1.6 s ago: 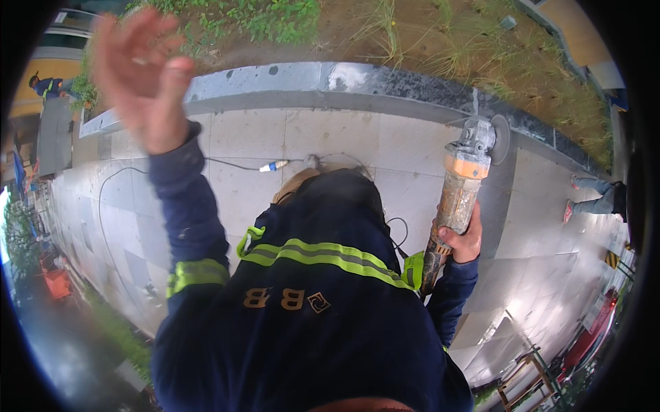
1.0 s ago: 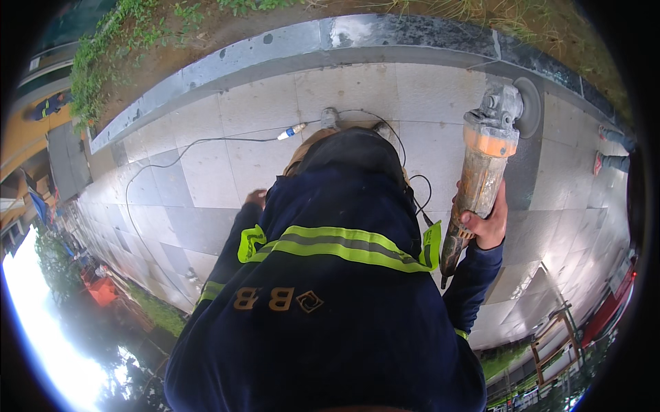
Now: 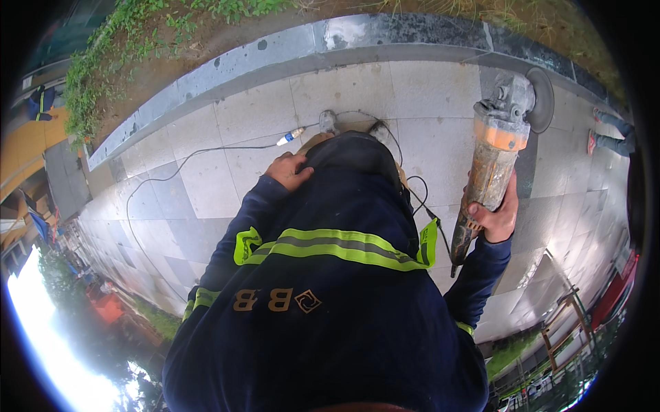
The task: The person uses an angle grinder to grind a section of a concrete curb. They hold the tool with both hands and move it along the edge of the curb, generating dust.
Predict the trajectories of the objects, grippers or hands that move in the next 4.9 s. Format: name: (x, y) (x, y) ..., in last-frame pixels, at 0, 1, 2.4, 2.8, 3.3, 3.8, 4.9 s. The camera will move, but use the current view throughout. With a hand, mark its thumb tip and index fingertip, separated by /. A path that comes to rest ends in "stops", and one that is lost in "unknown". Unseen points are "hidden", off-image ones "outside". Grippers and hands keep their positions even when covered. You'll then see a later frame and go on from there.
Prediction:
orange and grey angle grinder: (494, 163) (535, 167) (157, 94) (155, 103) (147, 108) (174, 98) (191, 106)
left hand: (315, 170)/(305, 161) (340, 137)/(329, 139) (166, 101)/(184, 60) (164, 107)/(173, 71) (150, 117)/(149, 80) (177, 103)/(180, 74) (197, 106)/(196, 87)
right hand: (470, 204)/(494, 155) (494, 207)/(537, 166) (196, 112)/(164, 62) (190, 121)/(155, 82) (248, 112)/(250, 50) (330, 102)/(377, 41) (273, 133)/(265, 95)

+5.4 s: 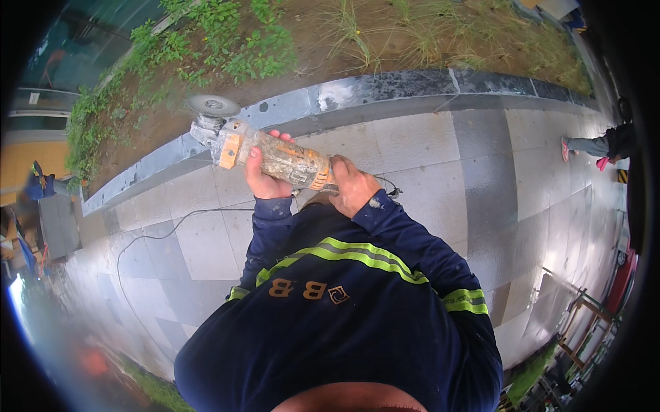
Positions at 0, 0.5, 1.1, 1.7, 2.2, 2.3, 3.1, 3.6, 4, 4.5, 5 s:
orange and grey angle grinder: (264, 153) (262, 160) (263, 161) (308, 152) (309, 145) (308, 145) (317, 149) (345, 103) (424, 53) (456, 66) (464, 74)
left hand: (249, 147)/(264, 129) (245, 155)/(261, 140) (246, 154)/(262, 142) (306, 141)/(290, 133) (309, 135)/(290, 126) (309, 135)/(288, 125) (331, 136)/(308, 131) (318, 141)/(304, 120) (262, 214)/(257, 208) (277, 180)/(275, 173) (285, 164)/(285, 158)
right hand: (329, 191)/(333, 158) (328, 192)/(326, 165) (328, 192)/(327, 177) (353, 201)/(356, 178) (354, 191)/(353, 170) (354, 191)/(348, 168) (340, 187)/(348, 139) (331, 141)/(367, 91) (388, 73)/(431, 44) (421, 70)/(458, 56) (419, 80)/(470, 64)

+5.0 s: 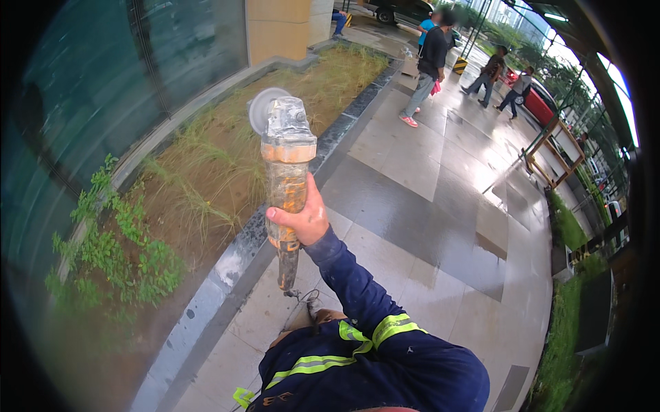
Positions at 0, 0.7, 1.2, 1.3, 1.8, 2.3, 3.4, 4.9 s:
orange and grey angle grinder: (288, 180) (284, 192) (266, 230) (265, 242) (267, 289) (257, 280) (239, 277) (241, 273)
left hand: (246, 339)/(242, 336) (248, 342)/(246, 339) (284, 400)/(286, 399) (266, 360)/(261, 359) (265, 279)/(242, 290) (253, 271)/(233, 279) (238, 269)/(221, 271) (238, 266)/(220, 268)
right hand: (268, 211)/(287, 169) (265, 220)/(286, 179) (261, 255)/(267, 229) (264, 266)/(266, 243) (280, 303)/(273, 282) (281, 305)/(280, 285) (256, 296)/(258, 276) (258, 290)/(258, 272)

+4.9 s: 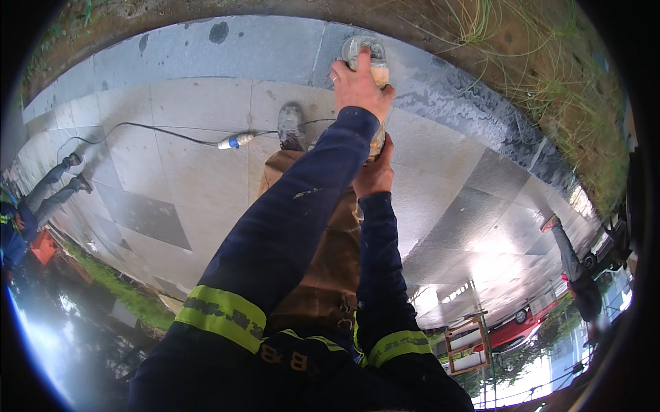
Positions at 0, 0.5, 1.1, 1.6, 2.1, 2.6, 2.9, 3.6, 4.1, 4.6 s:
orange and grey angle grinder: (372, 100) (368, 94) (365, 102) (360, 103) (362, 100) (362, 104) (362, 100) (365, 98) (359, 107) (364, 108)
left hand: (385, 87)/(362, 48) (382, 84)/(360, 44) (380, 93)/(359, 53) (373, 92)/(349, 54) (375, 93)/(353, 55) stops
right hand: (348, 150)/(385, 131) (344, 149)/(381, 129) (344, 156)/(380, 136) (340, 159)/(377, 136) stops

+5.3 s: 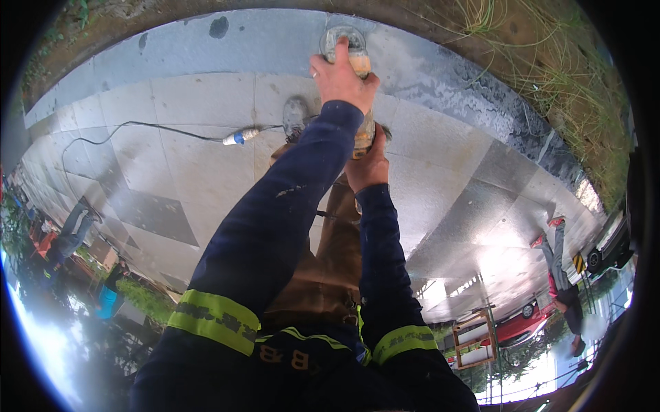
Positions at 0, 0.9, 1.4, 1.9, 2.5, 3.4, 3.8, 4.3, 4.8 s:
orange and grey angle grinder: (356, 89) (372, 94) (382, 85) (381, 85) (392, 87) (385, 96) (386, 97) (387, 88) (385, 90)
left hand: (371, 77)/(345, 39) (387, 83)/(365, 44) (395, 78)/(374, 37) (397, 77)/(379, 36) (408, 83)/(390, 42) (400, 89)/(382, 48) (399, 91)/(381, 50) (402, 83)/(383, 43) (399, 85)/(379, 45)
right hand: (347, 155)/(377, 123) (350, 150)/(389, 127) (354, 145)/(394, 123) (355, 143)/(394, 122) (363, 145)/(401, 126) (358, 153)/(397, 134) stops

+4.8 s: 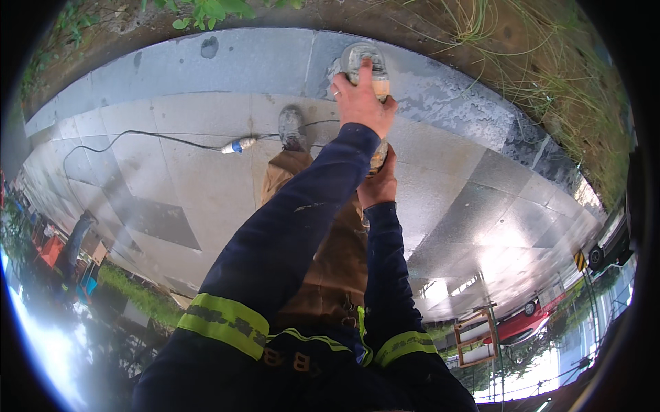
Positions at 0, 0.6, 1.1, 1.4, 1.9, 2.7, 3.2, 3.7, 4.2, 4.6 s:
orange and grey angle grinder: (372, 106) (362, 120) (366, 115) (365, 117) (358, 106) (359, 120) (349, 121) (343, 132) stops
left hand: (387, 101)/(365, 62) (375, 109)/(353, 72) (380, 107)/(359, 68) (379, 106)/(357, 69) (373, 100)/(349, 63) (373, 114)/(350, 77) (362, 113)/(337, 77) (356, 120)/(332, 87) (359, 112)/(330, 88) (358, 111)/(331, 84)
right hand: (349, 167)/(387, 144) (341, 173)/(378, 149) (342, 172)/(380, 148) (349, 175)/(380, 148) (347, 174)/(377, 142) (343, 182)/(374, 155) (339, 185)/(366, 156) (337, 193)/(363, 161) (342, 189)/(366, 156) (341, 188)/(365, 156)

